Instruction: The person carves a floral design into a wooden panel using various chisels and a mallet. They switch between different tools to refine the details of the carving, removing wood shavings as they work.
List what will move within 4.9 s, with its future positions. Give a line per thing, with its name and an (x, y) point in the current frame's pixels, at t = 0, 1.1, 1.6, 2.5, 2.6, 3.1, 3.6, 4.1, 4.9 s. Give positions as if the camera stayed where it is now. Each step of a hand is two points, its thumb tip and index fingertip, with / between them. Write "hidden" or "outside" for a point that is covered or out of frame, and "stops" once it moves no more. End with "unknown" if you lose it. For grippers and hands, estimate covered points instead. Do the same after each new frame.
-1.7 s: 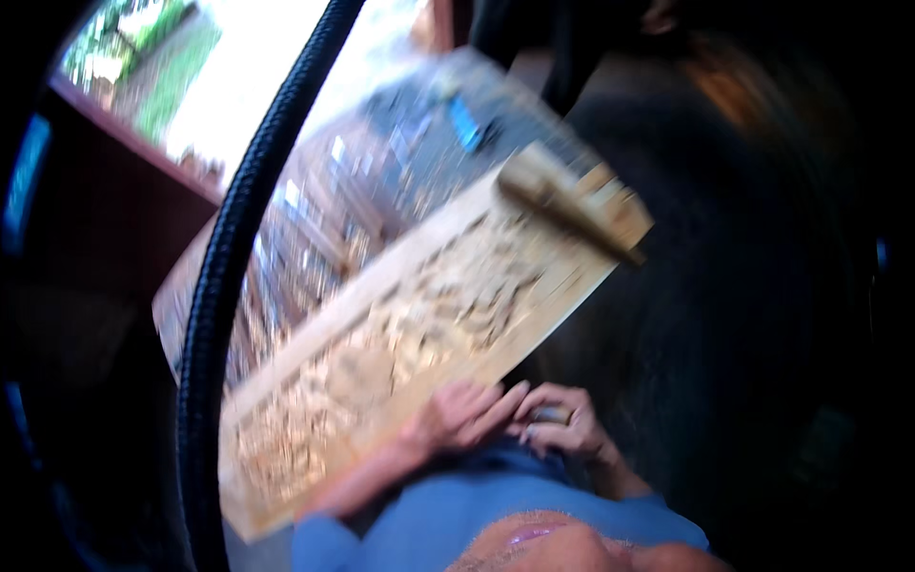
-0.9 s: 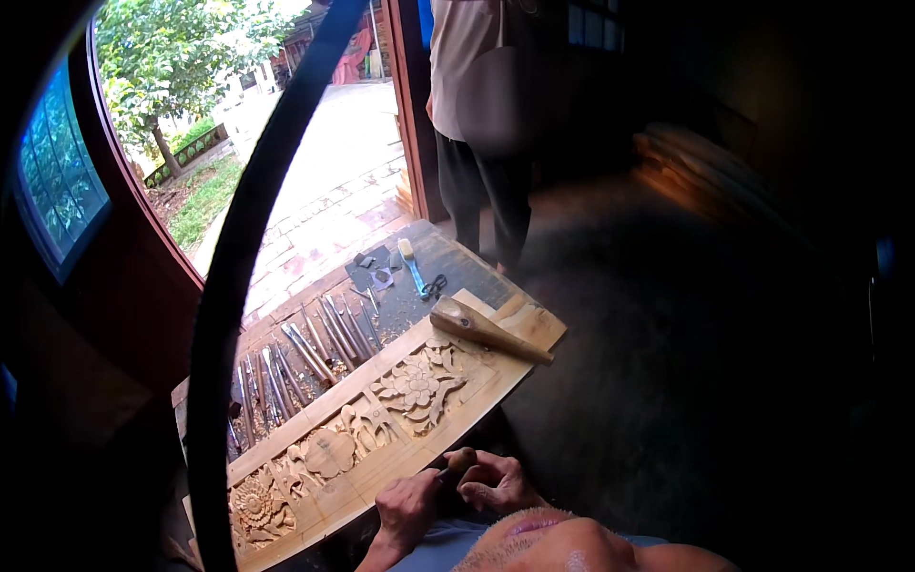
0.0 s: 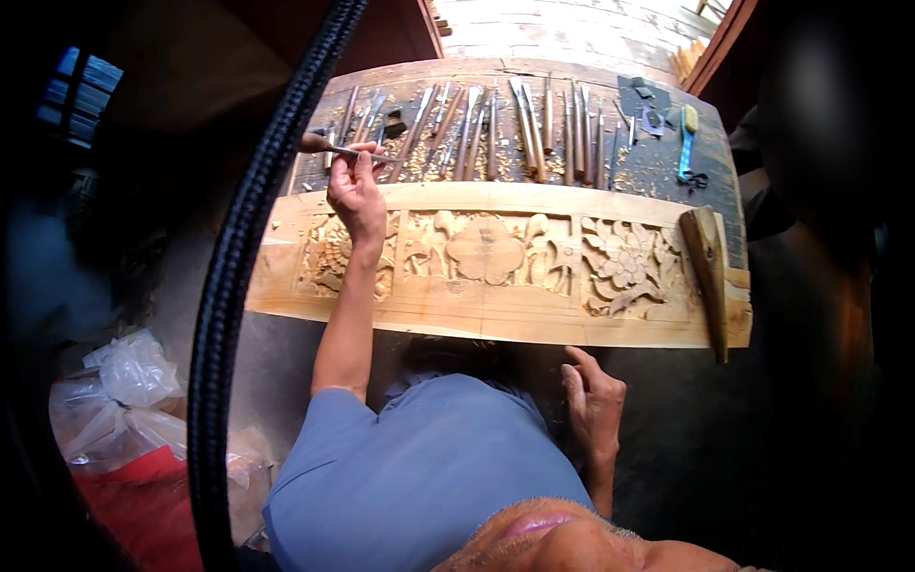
gouge with short rounded wooden handle: (337, 149) (366, 87) (565, 295) (555, 260) (558, 260) (561, 257) (560, 254) (560, 254) (553, 249)
left hand: (363, 151)/(368, 143) (381, 97)/(378, 91) (540, 300)/(558, 268) (558, 292)/(562, 251) (558, 293)/(563, 251) (546, 293)/(564, 250) stops
right hand: (569, 367)/(571, 348) (595, 340)/(597, 327) (529, 324)/(562, 264) (592, 253)/(552, 258) (609, 236)/(560, 254) (612, 228)/(574, 246) (604, 221)/(570, 242) (611, 219)/(570, 239) (579, 212)/(560, 231)

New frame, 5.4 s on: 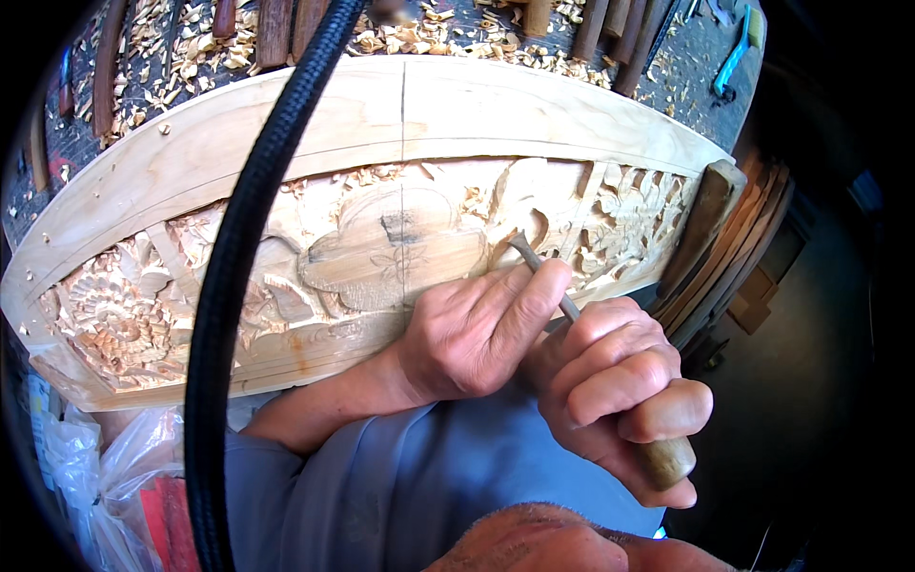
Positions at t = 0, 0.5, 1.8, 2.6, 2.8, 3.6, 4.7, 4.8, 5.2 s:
gouge with short rounded wooden handle: (576, 316) (580, 346) (420, 337) (426, 310) (425, 311) (456, 310) (401, 419) (405, 406) (472, 278)
left hand: (542, 304)/(559, 250) (542, 311)/(573, 269) (448, 274)/(439, 217) (440, 247)/(432, 198) (441, 248)/(432, 198) (436, 254)/(432, 202) (366, 305)/(376, 298) (349, 288)/(351, 281) (404, 267)/(438, 266)
right hand: (673, 519)/(624, 425) (668, 520)/(613, 449) (273, 507)/(333, 439) (307, 518)/(371, 426) (308, 520)/(371, 426) outside/(468, 449) (413, 515)/(410, 468) (436, 486)/(438, 434) (478, 291)/(492, 290)

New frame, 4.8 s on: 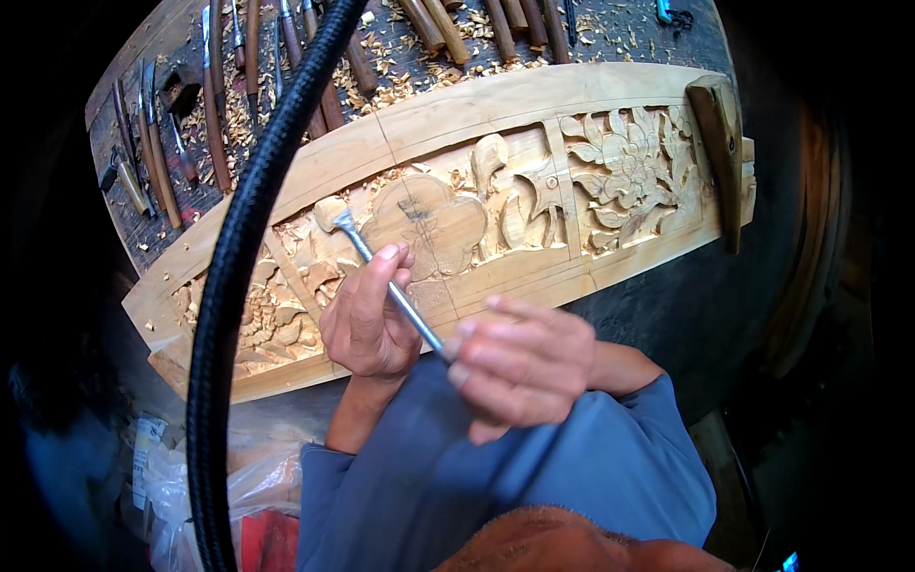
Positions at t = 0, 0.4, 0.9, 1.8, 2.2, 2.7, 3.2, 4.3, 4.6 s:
gouge with short rounded wooden handle: (417, 322) (491, 247) (641, 161) stops
wooden mallet: (719, 154) (719, 154) (719, 154) (711, 135) (762, 205) (723, 269) (709, 282) stops
long wooden-handled chisel: (446, 29) (446, 29) (446, 29) (446, 29) (446, 29) outside hidden (110, 148) (408, 87)
left hand: (394, 264)/(382, 245) (431, 244)/(433, 222) (229, 209)/(222, 199) (335, 55)/(316, 59) (374, 0)/(361, 29) outside (81, 74)/(73, 81) (239, 100)/(247, 83) (493, 166)/(485, 137)
right hand: (467, 427)/(463, 367) (518, 269)/(526, 263) (638, 187)/(654, 172) (704, 154)/(725, 147) (763, 220)/(746, 191) (722, 273)/(703, 252) (708, 278)/(689, 258) (703, 288)/(673, 266) (703, 294)/(671, 264)

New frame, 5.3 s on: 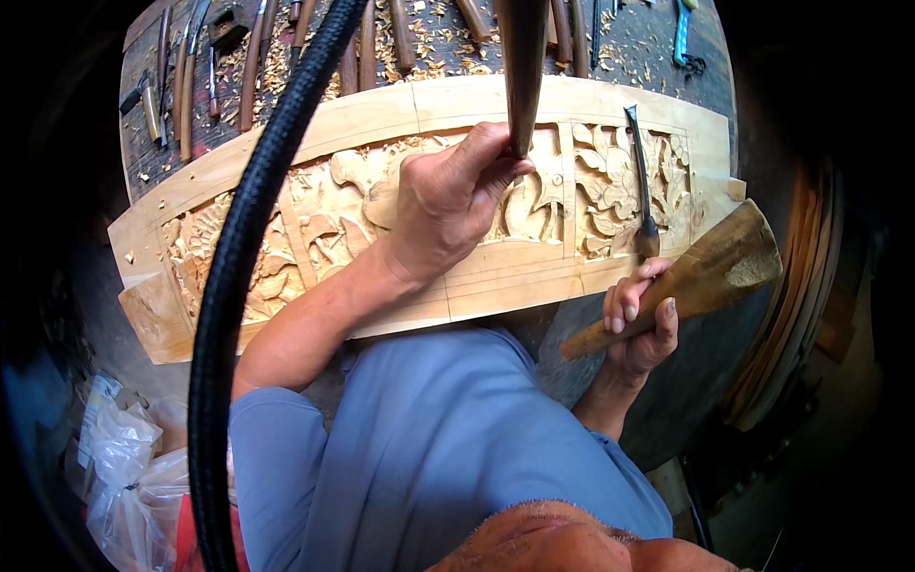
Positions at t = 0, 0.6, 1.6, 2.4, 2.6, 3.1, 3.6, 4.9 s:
wooden mallet: (686, 283) (692, 282) (814, 189) (832, 248) (834, 253) (837, 251) (851, 246) (762, 73)
long wooden-handled chisel: (522, 71) (554, 83) (629, 153) (583, 85) (586, 87) (591, 90) (626, 155) (472, 69)
left hand: (519, 166)/(525, 145) (526, 169)/(534, 148) (546, 177)/(557, 158) (535, 173)/(532, 153) (538, 176)/(535, 154) (529, 175)/(535, 152) (545, 192)/(547, 171) (500, 118)/(484, 86)
right hand: (675, 300)/(645, 268) (668, 296)/(647, 260) (792, 233)/(854, 218) (754, 246)/(819, 246) (756, 248)/(819, 250) (753, 248)/(813, 248) (769, 240)/(826, 250) (716, 141)/(765, 102)

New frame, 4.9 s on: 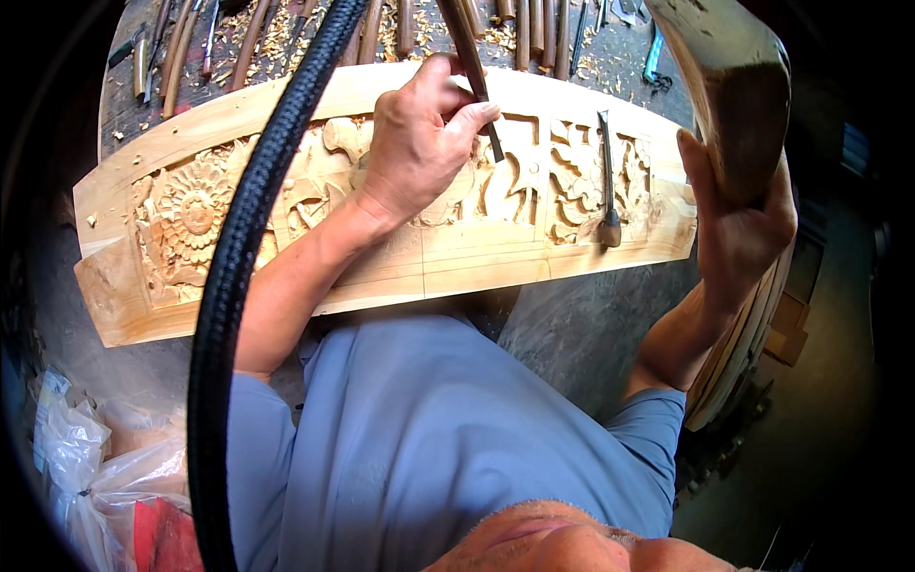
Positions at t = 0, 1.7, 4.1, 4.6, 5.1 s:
wooden mallet: (729, 86) hidden hidden (723, 103) (667, 180)
long wooden-handled chisel: (469, 60) (446, 57) (444, 64) (427, 46) (328, 2)
left hand: (489, 107)/(476, 77) (461, 57)/(462, 57) (469, 89)/(462, 87) (458, 73)/(448, 57) (364, 38)/(353, 10)
right hand: (684, 137)/(728, 108) outside outside (690, 132)/(709, 120) (659, 175)/(693, 175)

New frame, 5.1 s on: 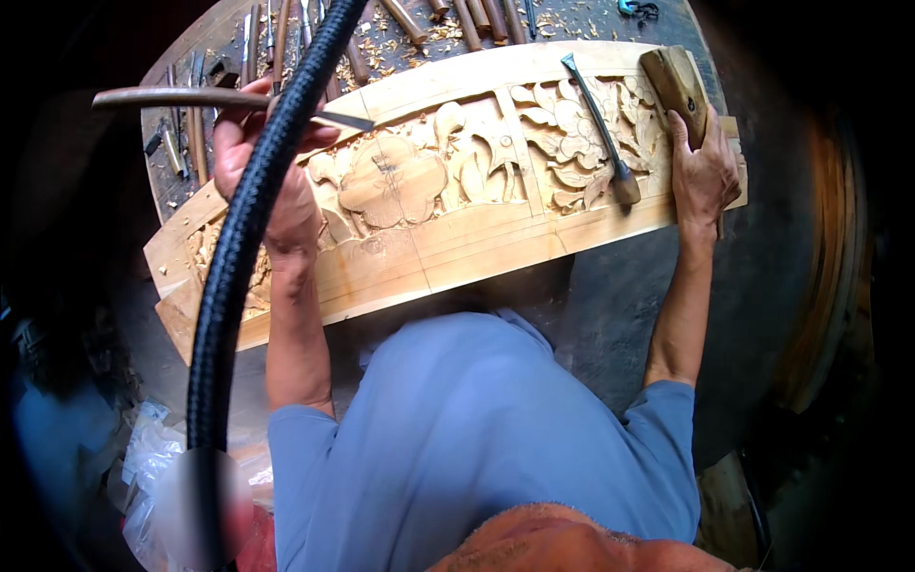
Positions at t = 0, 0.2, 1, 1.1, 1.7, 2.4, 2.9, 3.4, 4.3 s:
gouge with short rounded wooden handle: (602, 130) (602, 130) (602, 130) (602, 130) (597, 120) (610, 118) (476, 278) (156, 120) (198, 80)
long wooden-handled chisel: (229, 99) (175, 139) (282, 41) (311, 32) (370, 29) stops
left hand: (281, 99)/(274, 80) (230, 125)/(220, 112) (253, 27)/(257, 12) (284, 11)/outside outside (374, 17)/outside (474, 276)/(493, 256) (160, 114)/(176, 104) (218, 73)/(226, 73)
right hand: (674, 112)/(712, 100) (687, 189)/(689, 155) (605, 545)/outside (604, 520)/(592, 548) (591, 160)/(616, 139) (617, 143)/(628, 137) (500, 305)/(487, 321) (493, 284)/(492, 261) (501, 267)/(493, 258)

